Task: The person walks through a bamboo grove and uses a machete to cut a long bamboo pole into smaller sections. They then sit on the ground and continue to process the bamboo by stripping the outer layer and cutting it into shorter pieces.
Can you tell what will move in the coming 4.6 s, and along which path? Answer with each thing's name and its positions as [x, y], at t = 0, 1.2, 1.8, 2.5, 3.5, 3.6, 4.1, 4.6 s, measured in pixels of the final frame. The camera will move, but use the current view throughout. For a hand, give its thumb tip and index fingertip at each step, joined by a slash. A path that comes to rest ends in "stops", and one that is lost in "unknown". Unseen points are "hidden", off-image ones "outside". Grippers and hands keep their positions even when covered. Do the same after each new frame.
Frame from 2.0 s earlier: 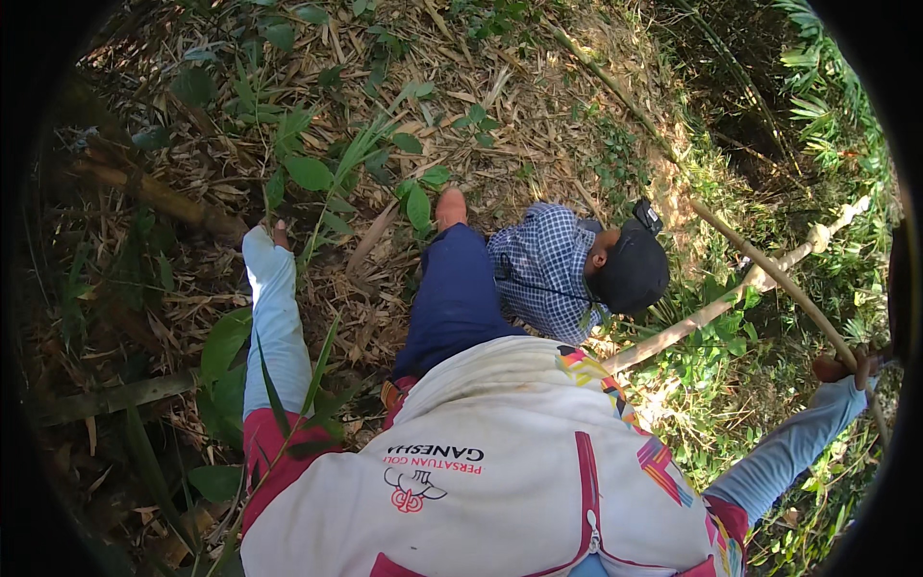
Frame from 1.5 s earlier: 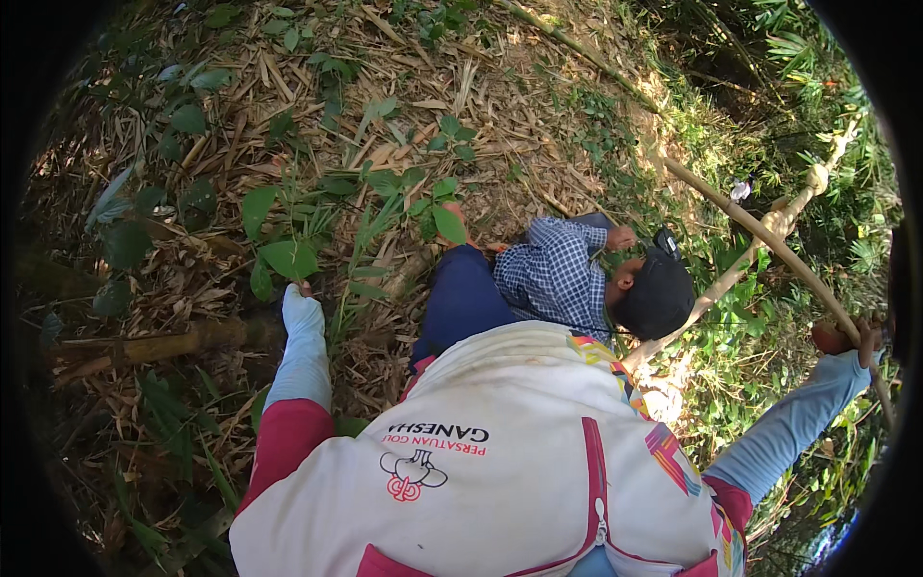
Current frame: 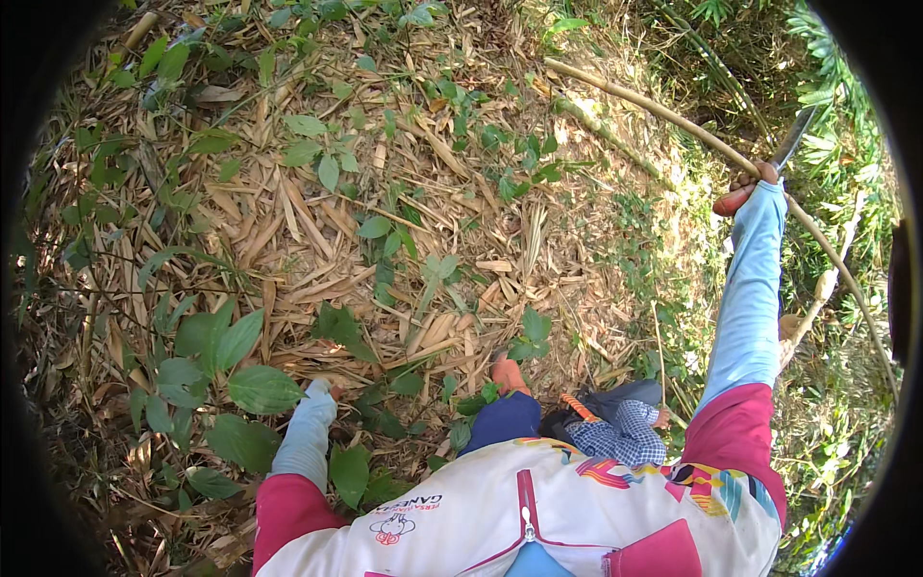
thin dry bamboo stick: [750, 169] outside outside outside outside outside outside hidden
machete with wooden handle: [779, 162] outside outside outside outside outside outside hidden
left hand: [341, 386]/[331, 392] [262, 51]/[258, 49] [233, 69]/[225, 75] unknown
right hand: [760, 158]/[756, 163] outside outside outside outside outside outside unknown

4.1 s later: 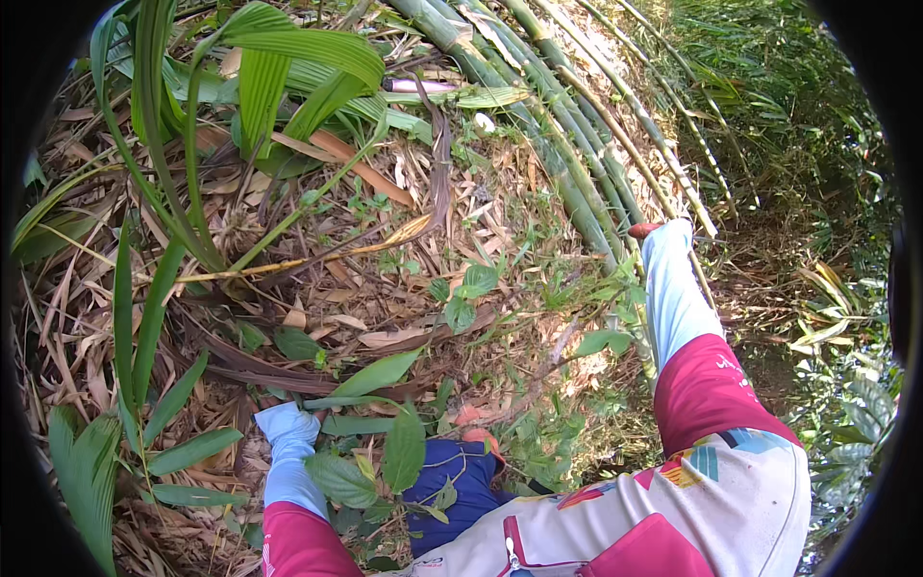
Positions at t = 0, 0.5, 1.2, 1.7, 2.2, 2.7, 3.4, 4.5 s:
thin dry bamboo stick: [660, 198] [791, 190] [733, 126] [788, 80] [763, 61] [703, 89] [722, 117] [681, 134]
machete with wooden handle: [646, 231] [773, 231] [729, 182] [769, 117] [756, 103] [706, 108] [681, 191] [663, 393]
left hand: [325, 412]/[289, 387] [328, 433]/[295, 415] [256, 315]/[218, 338] [124, 241]/[117, 257] [285, 178]/[273, 214] unknown
right hand: [672, 220]/[654, 225] [768, 217]/[764, 224] [717, 177]/[716, 184] [758, 118]/[757, 124] [751, 95]/[749, 101] [739, 116]/[713, 111] [700, 181]/[679, 182] [661, 376]/[660, 402]

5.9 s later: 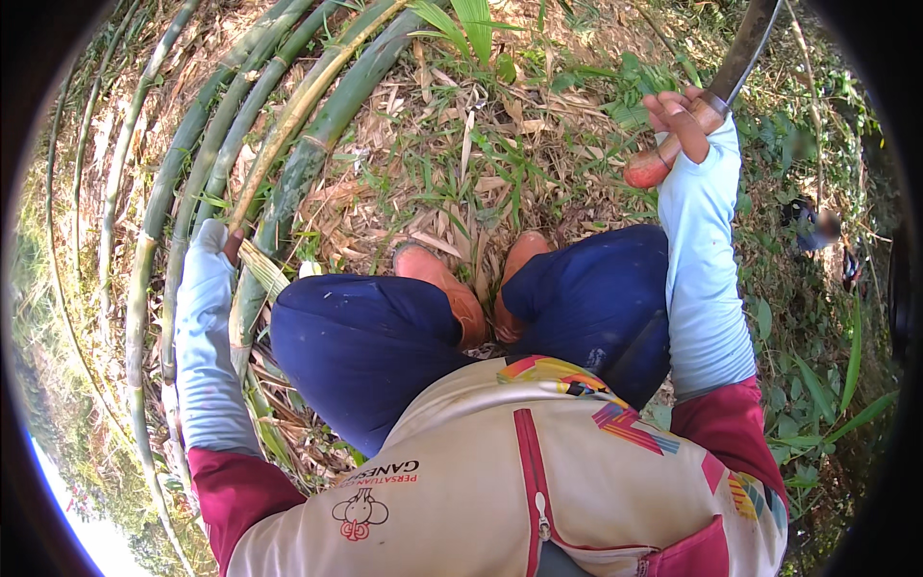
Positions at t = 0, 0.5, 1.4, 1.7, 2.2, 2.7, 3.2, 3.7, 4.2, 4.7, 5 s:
thin dry bamboo stick: [296, 113] [337, 132] [339, 104] [349, 102] [362, 99] [328, 148] [268, 205] [349, 173] [396, 189] [444, 120] [479, 169]
machete with wooden handle: [731, 75] [750, 103] [760, 111] [785, 139] [816, 147] [767, 86] [805, 206] [745, 193] [753, 247] [799, 298] [732, 300]
left hand: [241, 234]/[227, 229] [293, 225]/[279, 228] [268, 232]/[256, 231] [276, 247]/[265, 240] [291, 215]/[284, 217] [265, 266]/[257, 281] [183, 323]/[162, 344] [242, 290]/[230, 302] [299, 304]/[285, 312] [365, 184]/[364, 160] [423, 271]/[430, 232]
right hand: [676, 108]/[689, 95] [700, 130]/[709, 113] [705, 153]/[714, 133] [716, 184]/[728, 158] [756, 148]/[772, 134] [709, 104]/[723, 89] [731, 219]/[754, 169] [708, 208]/[722, 173] [763, 255]/[777, 224] [789, 296]/[807, 270] [672, 344]/[685, 304]

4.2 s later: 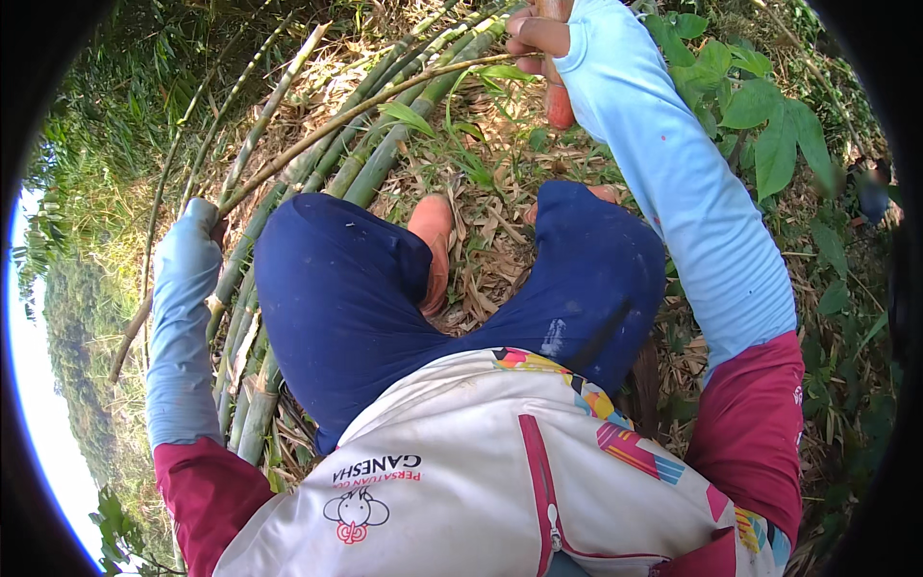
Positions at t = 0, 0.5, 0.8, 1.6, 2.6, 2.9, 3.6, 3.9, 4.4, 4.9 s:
thin dry bamboo stick: [274, 166] [341, 147] [363, 168] [437, 243] [419, 259] [381, 247] [431, 120] [431, 184] [375, 176] [288, 197]
machete with wooden handle: [554, 36] outside [494, 62] [505, 275] [582, 249] [577, 230] [519, 118] [506, 123] [523, 134] [534, 145]
left hand: [214, 220]/[207, 222] [291, 192]/[297, 182] [334, 256]/[345, 229] [370, 332]/[372, 324] [420, 294]/[406, 310] [370, 317]/[378, 294] [420, 164]/[430, 139] [423, 203]/[419, 212] [336, 215]/[369, 191] [301, 178]/[314, 165]
right hand: [533, 18]/outside outside [471, 167]/[487, 130] [571, 363]/[575, 338] [569, 346]/[584, 326] [552, 345]/[574, 320] [488, 219]/[510, 198] [488, 208]/[505, 194] [501, 208]/[518, 196] [517, 210]/[534, 195]

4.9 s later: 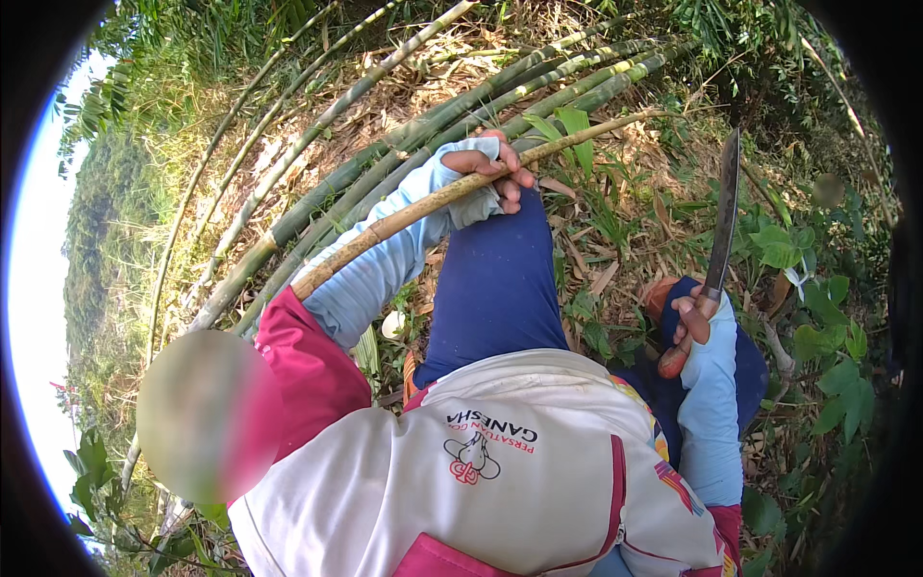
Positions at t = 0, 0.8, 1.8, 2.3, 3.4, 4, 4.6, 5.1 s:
thin dry bamboo stick: [469, 183] [540, 211] [710, 150] [663, 145] [732, 180] [707, 224] [722, 230] [745, 210]
machete with wooden handle: [720, 252] [717, 248] [709, 216] [694, 198] [746, 186] [799, 227] [788, 199] [731, 165]
left hand: [494, 169]/[518, 164] [429, 279]/[457, 240] [646, 201]/[634, 192] [627, 160]/[616, 161] [673, 203]/[652, 202] [688, 231]/[678, 258] [684, 254]/[662, 275] [653, 259]/[640, 281]
right hand: [686, 304]/[698, 293] [679, 308]/[690, 298] [668, 315]/[674, 309] [665, 290]/[674, 304] [706, 261]/[721, 258] [718, 235]/[732, 231] [713, 242]/[738, 231] [698, 243]/[691, 230]

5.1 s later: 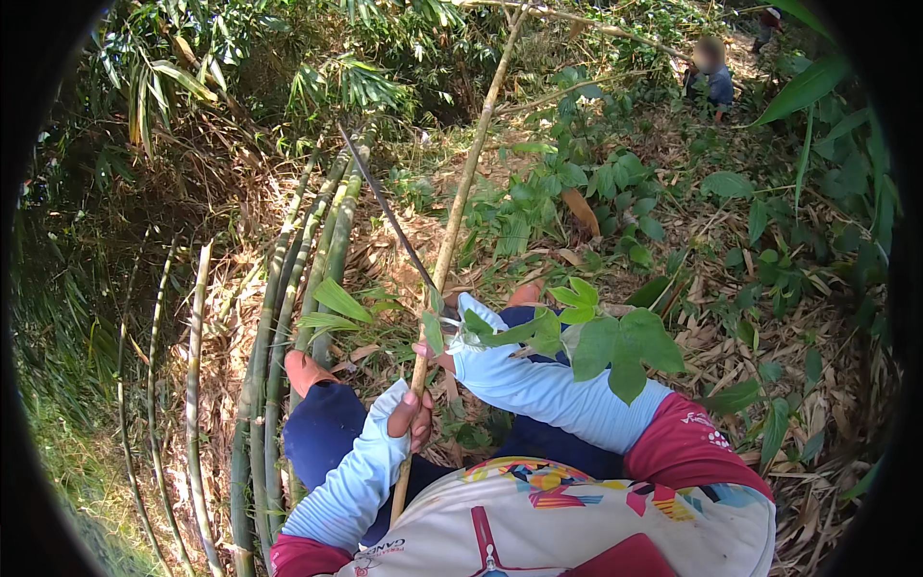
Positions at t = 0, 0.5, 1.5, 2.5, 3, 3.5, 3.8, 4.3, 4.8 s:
thin dry bamboo stick: [444, 260] [434, 327] [430, 359] [398, 358] [396, 359] [398, 358] [396, 358] [394, 355] [401, 366]
machete with wooden handle: [404, 242] [447, 228] [403, 372] [362, 385] [358, 386] [358, 394] [362, 393] [369, 385] [376, 402]
left hand: [412, 389]/[427, 405] [404, 349]/[448, 362] [430, 383]/[435, 394] [398, 371]/[410, 390] [398, 372]/[408, 392] [410, 384]/[407, 384] [409, 385]/[404, 378] [404, 380]/[404, 390] [379, 384]/[411, 399]
right hand: [437, 329]/[430, 320] [439, 339]/[442, 325] [462, 391]/[470, 377] [443, 381]/[435, 368] [442, 385]/[440, 372] [443, 378]/[440, 364] [439, 373]/[437, 358] [441, 369]/[439, 357] [455, 383]/[451, 370]

